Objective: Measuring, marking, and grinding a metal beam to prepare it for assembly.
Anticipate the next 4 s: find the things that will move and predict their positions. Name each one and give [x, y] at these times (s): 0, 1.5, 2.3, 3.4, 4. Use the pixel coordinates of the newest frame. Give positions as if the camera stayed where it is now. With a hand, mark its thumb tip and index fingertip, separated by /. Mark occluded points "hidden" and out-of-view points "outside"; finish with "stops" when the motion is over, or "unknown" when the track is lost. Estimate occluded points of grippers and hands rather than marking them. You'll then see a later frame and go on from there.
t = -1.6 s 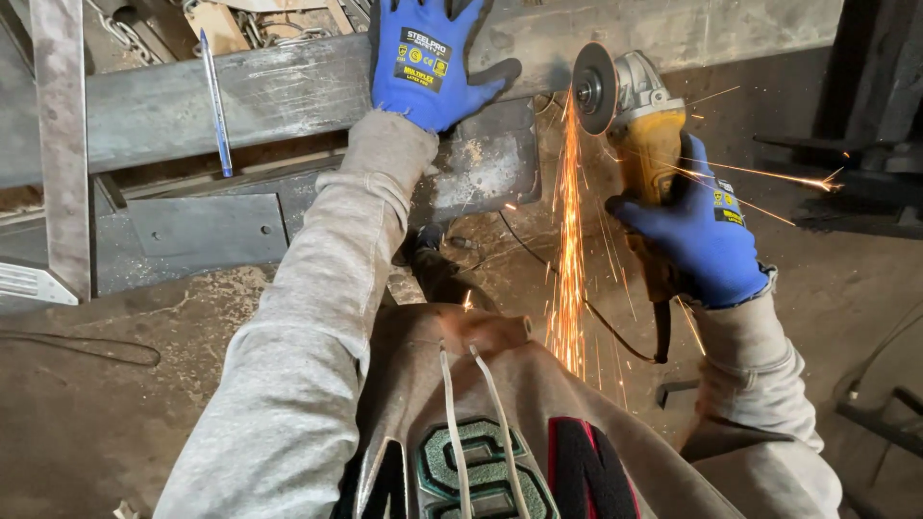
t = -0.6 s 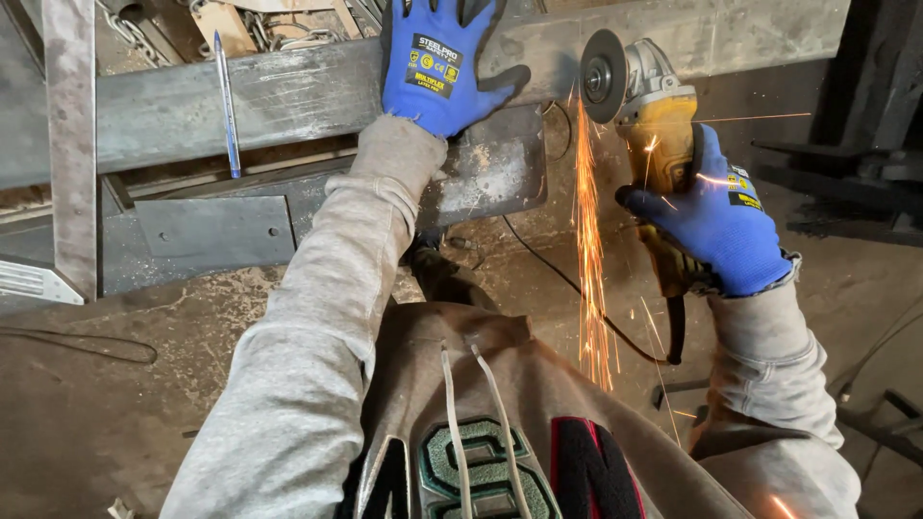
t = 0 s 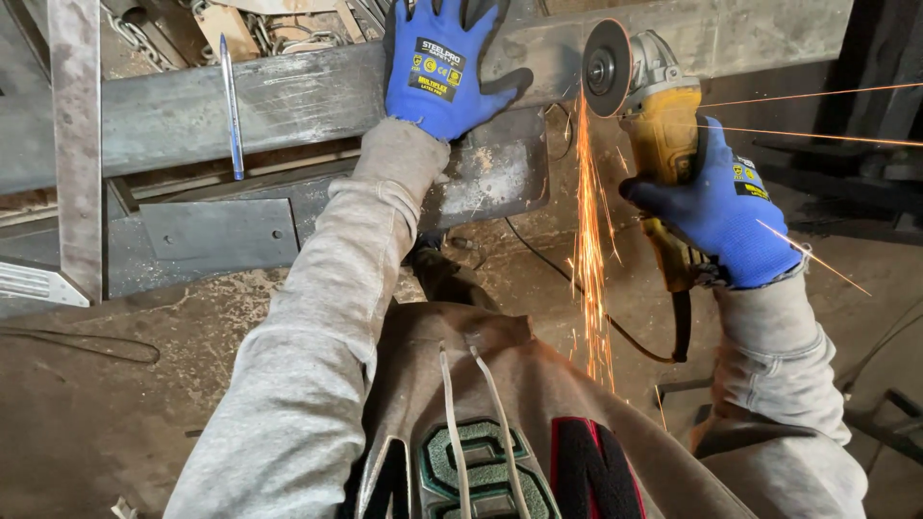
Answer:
yellow angle grinder: [665, 137] [673, 118] [673, 84] [667, 116] [669, 86]
right hand: [630, 192]/[701, 116] [641, 174]/[702, 103] [637, 138]/[687, 93] [629, 175]/[685, 118] [638, 139]/[687, 76]

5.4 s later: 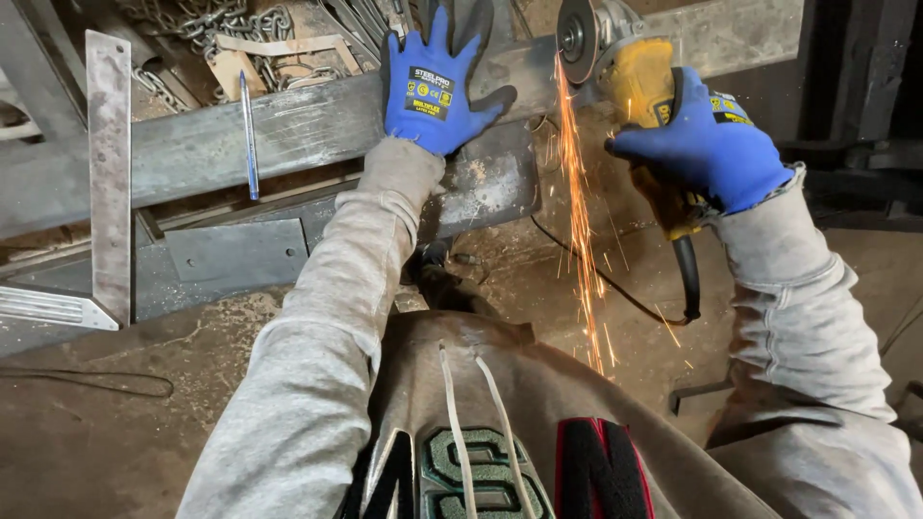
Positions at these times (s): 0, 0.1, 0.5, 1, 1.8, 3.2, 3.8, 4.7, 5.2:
yellow angle grinder: [640, 91] [640, 85] [642, 87] [641, 143] [640, 161] [623, 180] [625, 179] [626, 177] [629, 171]
left hand: [510, 102]/[477, 28] [510, 101]/[478, 27] [507, 103]/[479, 26] [506, 99]/[473, 24] [503, 97]/[469, 26] [502, 83]/[458, 17] [507, 85]/[464, 20] [509, 85]/[460, 24] [509, 84]/[457, 24]
right hand: [615, 143]/[647, 102] [618, 141]/[670, 83] [619, 143]/[677, 84] [618, 196]/[667, 128] [614, 209]/[655, 142] [592, 215]/[639, 158] [592, 214]/[633, 159] [593, 213]/[641, 157] [594, 215]/[640, 156]

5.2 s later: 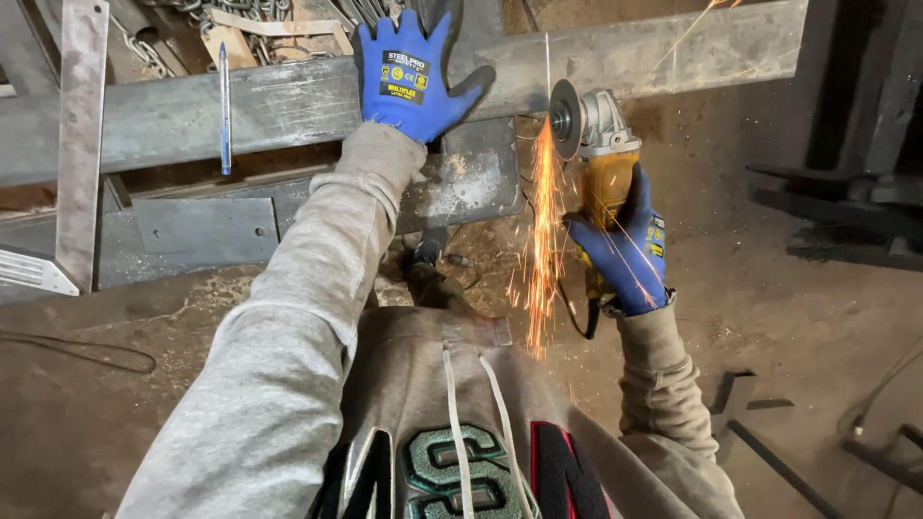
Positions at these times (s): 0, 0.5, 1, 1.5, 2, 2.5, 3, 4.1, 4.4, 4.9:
yellow angle grinder: [610, 179] [612, 169] [616, 159] [611, 145] [619, 133] [621, 121] [628, 105] [626, 136] [625, 148] [633, 121]
left hand: [491, 78]/[442, 10] [491, 81]/[445, 12] [490, 82]/[447, 10] [490, 95]/[462, 10] [483, 136]/[481, 46] [485, 137]/[485, 43] [486, 134]/[487, 41] stops
right hand: [571, 221]/[623, 165] [574, 213]/[625, 155] [580, 204]/[630, 138] [574, 192]/[616, 141] [586, 180]/[626, 127] [585, 168]/[625, 122] [592, 155]/[643, 93] [600, 183]/[640, 131] [595, 199]/[633, 146] [602, 174]/[667, 101]

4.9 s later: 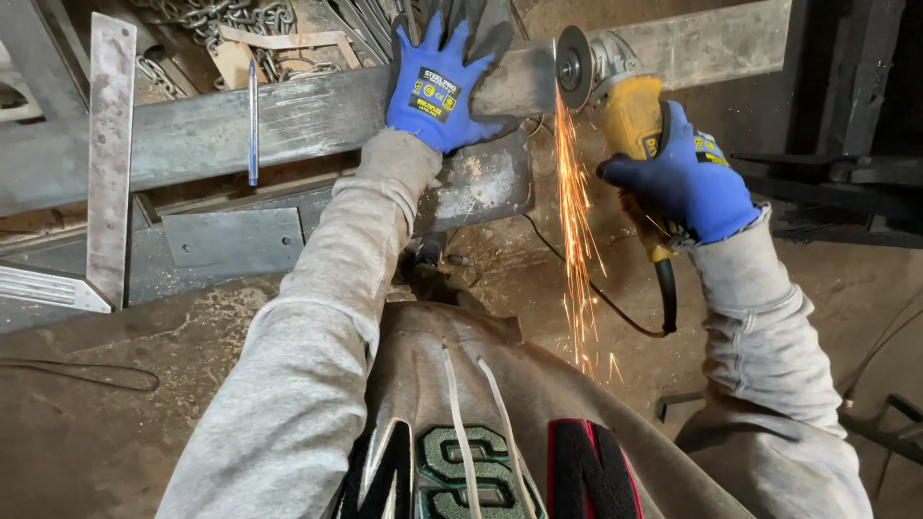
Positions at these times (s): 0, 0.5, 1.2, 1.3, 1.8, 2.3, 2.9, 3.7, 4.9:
yellow angle grinder: [635, 123] [634, 96] [632, 107] [632, 114] [634, 144] [632, 148] [635, 111] [637, 87] [635, 147]
right hand: [609, 172]/[664, 103] [610, 148]/[656, 93] [609, 159]/[646, 110] [611, 164]/[646, 112] [613, 196]/[640, 148] [611, 200]/[662, 142] [612, 160]/[656, 112] [613, 136]/[666, 76] [616, 200]/[647, 171]

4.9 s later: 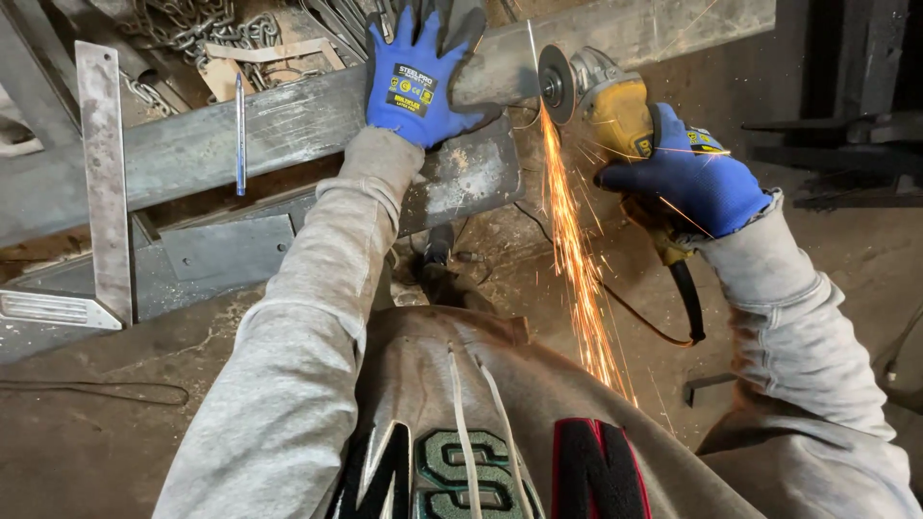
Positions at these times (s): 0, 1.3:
yellow angle grinder: [619, 125] [612, 101]
right hand: [602, 183]/[635, 149] [592, 149]/[624, 112]

